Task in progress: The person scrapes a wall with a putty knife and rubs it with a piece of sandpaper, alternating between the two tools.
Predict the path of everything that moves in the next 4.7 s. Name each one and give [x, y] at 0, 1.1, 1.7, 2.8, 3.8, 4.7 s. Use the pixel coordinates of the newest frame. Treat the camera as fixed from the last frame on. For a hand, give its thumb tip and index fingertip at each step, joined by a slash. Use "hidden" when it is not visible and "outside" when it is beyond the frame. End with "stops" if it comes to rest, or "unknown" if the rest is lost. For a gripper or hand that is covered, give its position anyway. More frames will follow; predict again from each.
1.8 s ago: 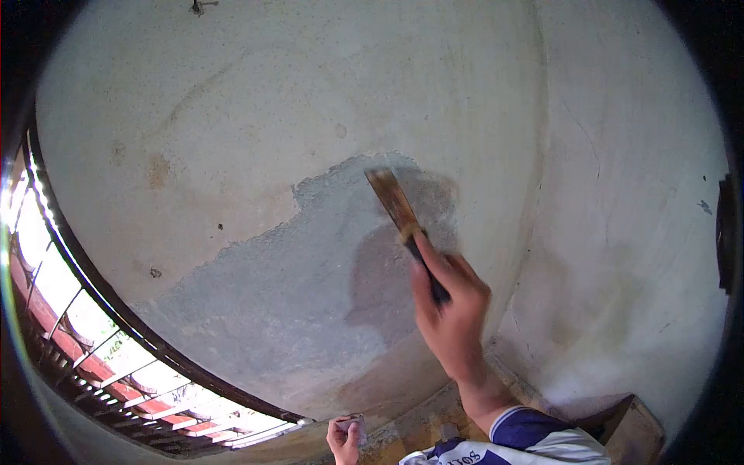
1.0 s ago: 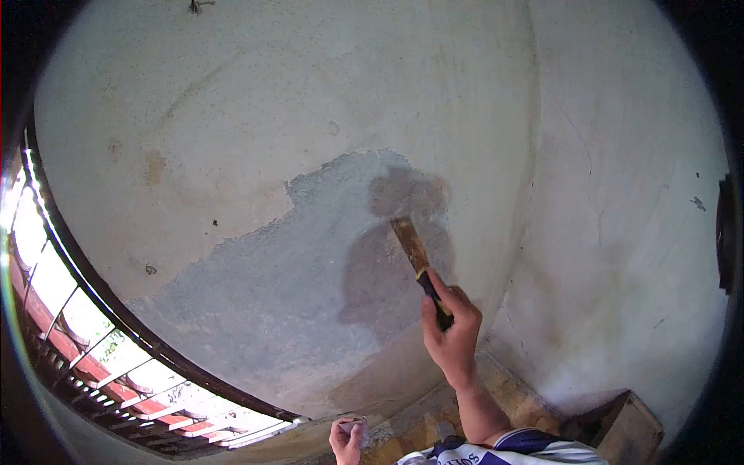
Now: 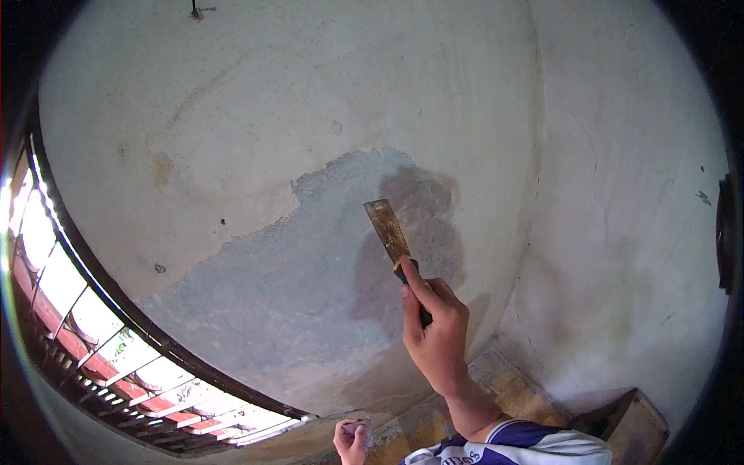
putty knife with black handle: [401, 260] [395, 172] [427, 347] [389, 214] [507, 384] [533, 350]
folded piece of sandpaper: [360, 430] [367, 435] [357, 441] [379, 414] [424, 425] [326, 321]
left hand: [361, 427]/[356, 421] [368, 431]/[362, 426] [358, 437]/[353, 431] [378, 410]/[372, 407] [423, 421]/[418, 417] [335, 345]/[315, 319]
right hand: [410, 291]/[407, 259] [396, 200]/[397, 169] [427, 359]/[440, 349] [419, 328]/[405, 289] [491, 395]/[496, 390] [530, 360]/[531, 355]

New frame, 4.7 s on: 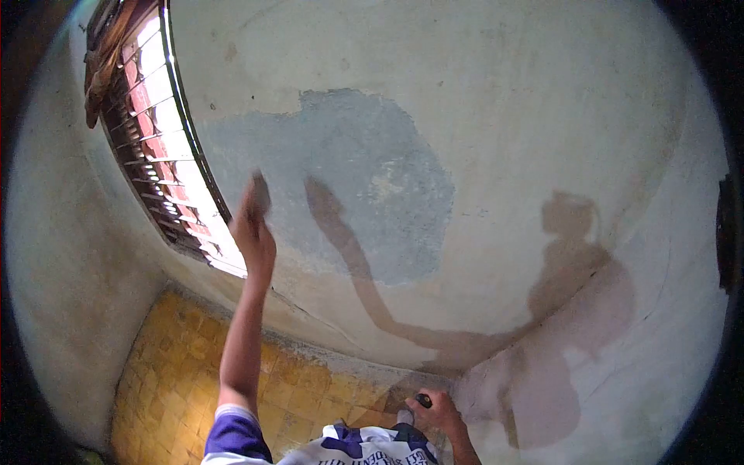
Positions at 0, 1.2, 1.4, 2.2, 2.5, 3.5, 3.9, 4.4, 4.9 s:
putty knife with black handle: [423, 400] [481, 390] [478, 389] [467, 387] [427, 382] [269, 273] [272, 269] [261, 270] [254, 261]
folded piece of sandpaper: [262, 193] [432, 151] [447, 281] [400, 363] [325, 415] [246, 398] [242, 371] [241, 363] [244, 365]
left hand: [256, 212]/[253, 185] [424, 178]/[438, 149] [442, 302]/[455, 281] [397, 373]/[404, 357] [328, 421]/[326, 412] [244, 399]/[242, 394] [240, 373]/[239, 369] [240, 365]/[238, 360] [243, 368]/[240, 363]
right hand: [409, 402]/[420, 402] [469, 389]/[475, 393] [469, 392]/[474, 396] [458, 392]/[465, 390] [413, 386]/[422, 383] [252, 303]/[261, 300] [256, 283]/[267, 282] [244, 280]/[257, 279] [233, 278]/[247, 278]

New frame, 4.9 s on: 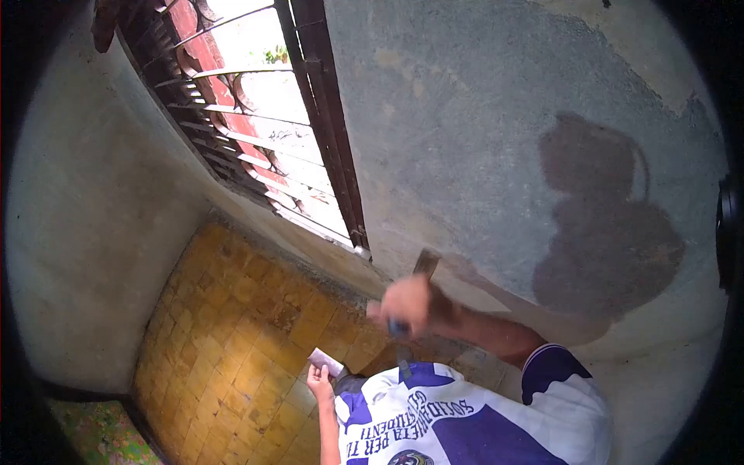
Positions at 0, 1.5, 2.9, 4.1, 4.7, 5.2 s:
putty knife with black handle: [415, 287] [402, 293] [347, 296] [327, 334] [393, 338] [367, 275]
folded piece of sandpaper: [325, 363] [320, 364] [286, 365] [237, 360] [284, 282] [302, 257]
left hand: [325, 368]/[319, 359] [319, 368]/[316, 361] [286, 368]/[282, 359] [231, 355]/[233, 350] [290, 285]/[286, 282] [305, 268]/[303, 262]
right hand: [373, 315]/[401, 316] [365, 337]/[396, 336] [313, 319]/[331, 318] [316, 336]/[321, 336] [387, 323]/[382, 337] [387, 322]/[363, 305]

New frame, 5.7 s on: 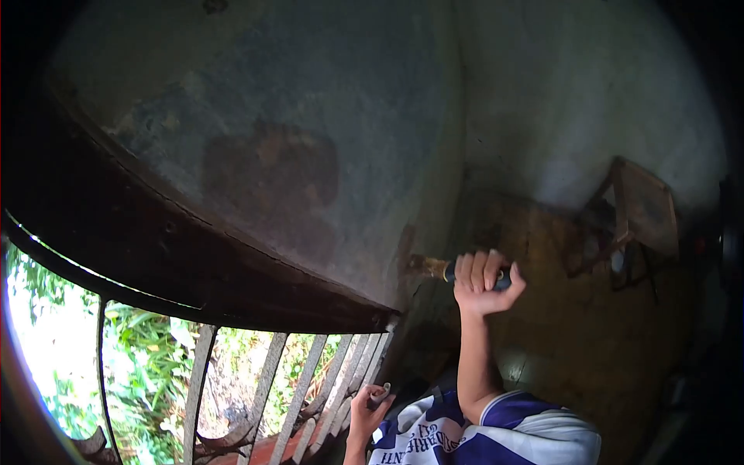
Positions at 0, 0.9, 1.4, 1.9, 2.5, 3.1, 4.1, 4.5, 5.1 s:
putty knife with black handle: [449, 271] [438, 298] [429, 296] [455, 276] [414, 280] [434, 319] [575, 281] [513, 241] [503, 266]
folded piece of sandpaper: [380, 394] [383, 418] [389, 411] [399, 402] [414, 380] [433, 368] [544, 362] [545, 330] [568, 314]
left hand: [393, 397]/[384, 394] [387, 417]/[380, 412] [392, 414]/[385, 406] [403, 405]/[395, 398] [423, 383]/[412, 379] [446, 367]/[434, 370] [556, 357]/[547, 363] [549, 323]/[545, 332] [564, 306]/[568, 314]
right hand: [518, 266]/[490, 287] [500, 292]/[473, 312] [442, 286]/[426, 302] [523, 279]/[490, 297] [413, 267]/[412, 287] [427, 336]/[437, 323] [565, 293]/[573, 287] [502, 257]/[511, 247] [503, 278]/[504, 273]

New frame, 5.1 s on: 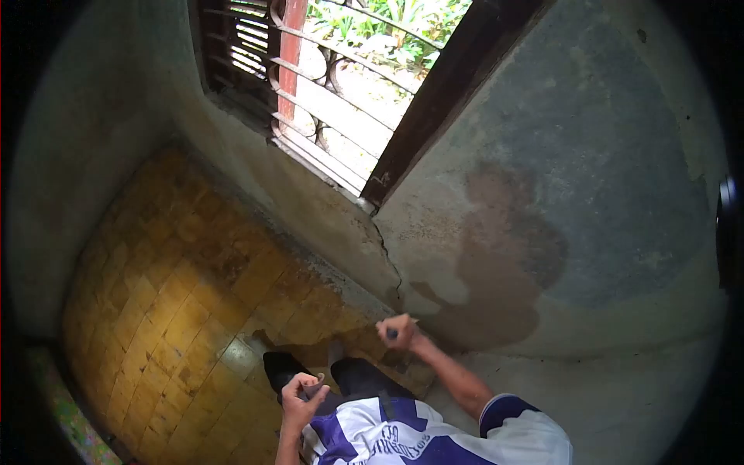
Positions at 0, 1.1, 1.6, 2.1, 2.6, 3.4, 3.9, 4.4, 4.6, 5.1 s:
putty knife with black handle: [394, 332] [487, 272] [430, 310] [396, 314] [392, 356] [529, 251] [508, 248] [506, 254] [481, 248] [490, 248]
folded piece of sandpaper: [313, 388] [300, 381] [314, 394] [316, 395] [286, 388] [309, 330] [329, 308] [316, 319] [303, 330] [266, 354]
left hand: [325, 386]/[312, 388] [310, 378]/[298, 379] [324, 390]/[313, 390] [326, 391]/[315, 391] [286, 382]/[281, 379] [306, 317]/[303, 307] [331, 297]/[326, 293] [319, 308]/[314, 302] [305, 320]/[300, 313] [265, 344]/[260, 337]
right hand: [381, 329]/[385, 332] [476, 258]/[485, 271] [419, 313]/[427, 307] [382, 322]/[389, 310] [380, 367]/[390, 351] [514, 269]/[518, 276] [490, 283]/[498, 289] [482, 271]/[490, 283] [464, 250]/[470, 261] [451, 268]/[460, 276]

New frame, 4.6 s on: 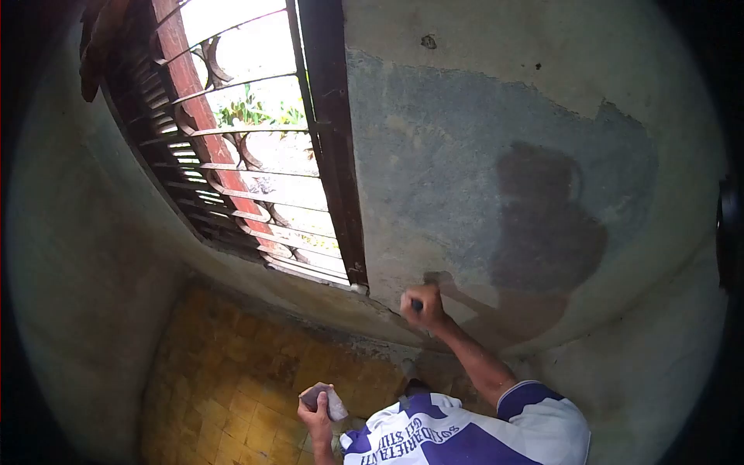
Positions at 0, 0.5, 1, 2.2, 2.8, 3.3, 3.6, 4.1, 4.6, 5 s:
putty knife with black handle: [418, 302] [414, 305] [424, 307] [424, 296] [407, 296] [399, 293] [395, 291] [394, 292] [390, 292] [366, 307]
folded piece of sandpaper: [324, 400] [307, 422] [306, 421] [311, 411] [303, 409] [304, 414] [306, 414] [316, 411] [312, 413] [311, 420]
left hand: [322, 393]/[319, 390] [303, 416]/[300, 412] [302, 414]/[299, 410] [307, 403]/[305, 399] [298, 402]/[296, 399] [300, 408]/[298, 405] [299, 407]/[298, 404] [309, 405]/[310, 401] [309, 404]/[306, 401] [307, 412]/[302, 410]
right hand: [404, 311]/[413, 316] [390, 331]/[399, 333] [407, 305]/[418, 310] [403, 316]/[412, 318] [384, 307]/[395, 312] [378, 308]/[392, 313] [380, 290]/[390, 297] [373, 294]/[386, 299] [362, 315]/[376, 316] [338, 325]/[356, 326]

